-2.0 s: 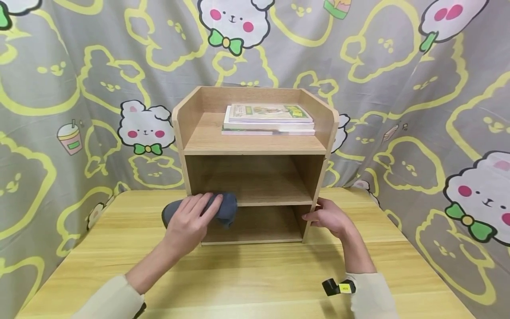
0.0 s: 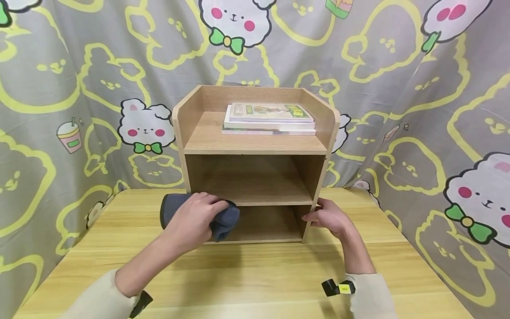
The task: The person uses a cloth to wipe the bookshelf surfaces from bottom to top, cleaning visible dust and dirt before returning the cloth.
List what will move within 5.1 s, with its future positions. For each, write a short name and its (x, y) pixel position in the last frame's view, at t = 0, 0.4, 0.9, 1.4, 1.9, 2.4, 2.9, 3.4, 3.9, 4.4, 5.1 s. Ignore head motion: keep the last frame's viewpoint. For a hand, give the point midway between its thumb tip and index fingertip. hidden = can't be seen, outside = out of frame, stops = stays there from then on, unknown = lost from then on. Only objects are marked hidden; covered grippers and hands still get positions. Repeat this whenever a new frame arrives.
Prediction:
dark blue-gray cloth: (201, 215) (195, 216) (199, 211) (238, 205) (284, 205) (280, 205) (235, 206) (208, 208) (167, 165) (194, 160) (301, 158)
left hand: (218, 215) (211, 215) (217, 207) (255, 207) (296, 205) (293, 206) (250, 204) (220, 203) (184, 156) (211, 150) (316, 155)

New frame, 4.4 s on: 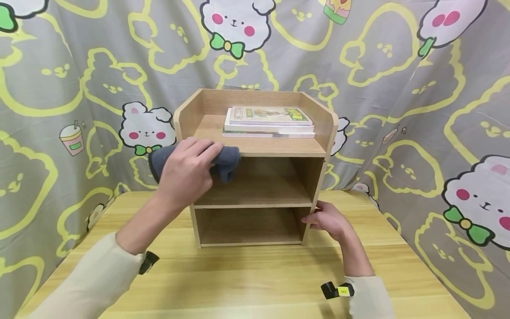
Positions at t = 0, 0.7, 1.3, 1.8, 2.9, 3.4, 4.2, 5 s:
dark blue-gray cloth: (195, 161) (300, 160) (280, 161) (211, 159) (228, 159) (285, 159) (290, 193) (249, 253)
left hand: (211, 152) (315, 157) (293, 157) (232, 155) (248, 153) (302, 156) (307, 191) (265, 255)

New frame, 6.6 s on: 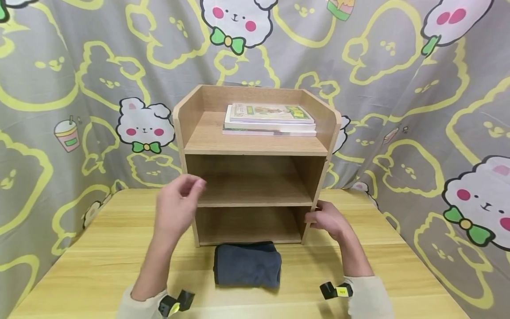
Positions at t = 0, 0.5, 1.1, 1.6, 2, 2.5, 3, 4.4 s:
dark blue-gray cloth: (248, 265) (248, 265) (248, 265) (248, 265) (248, 265) (246, 262) (266, 252) (306, 238)
left hand: (206, 184) (193, 183) (200, 193) stops
right hand: (307, 214) (307, 214) (306, 215) (300, 243) (243, 251) (235, 267) (266, 254) (311, 234)

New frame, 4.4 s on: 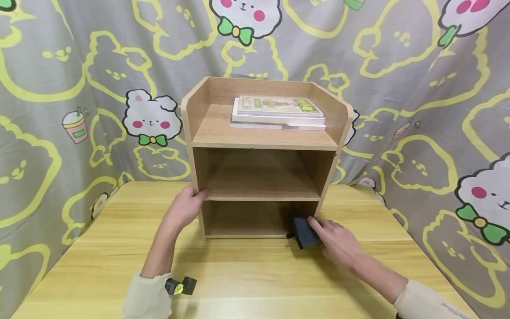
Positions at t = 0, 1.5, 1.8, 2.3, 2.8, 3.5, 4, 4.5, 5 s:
dark blue-gray cloth: (312, 234) (340, 153) (316, 204) (306, 236) (309, 242) (317, 234) (324, 207) (342, 161) (349, 140)
right hand: (317, 229) (347, 151) (324, 202) (312, 233) (315, 240) (320, 230) (335, 201) (352, 156) (361, 132)

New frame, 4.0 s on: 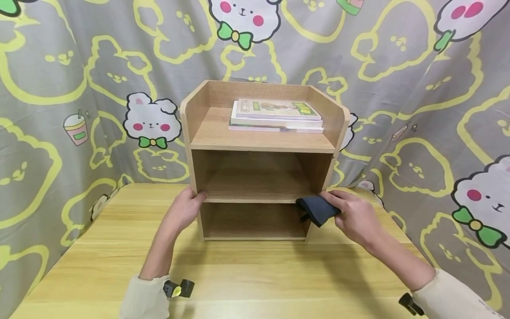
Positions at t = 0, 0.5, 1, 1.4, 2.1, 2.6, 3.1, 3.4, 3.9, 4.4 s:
dark blue-gray cloth: (322, 209) (339, 162) (345, 142) (355, 118) (381, 109) (340, 108) (331, 93) (329, 92) (330, 98) (335, 107)
right hand: (332, 203) (349, 158) (357, 134) (366, 110) (394, 98) (346, 108) (341, 100) (339, 97) (340, 101) (339, 110)

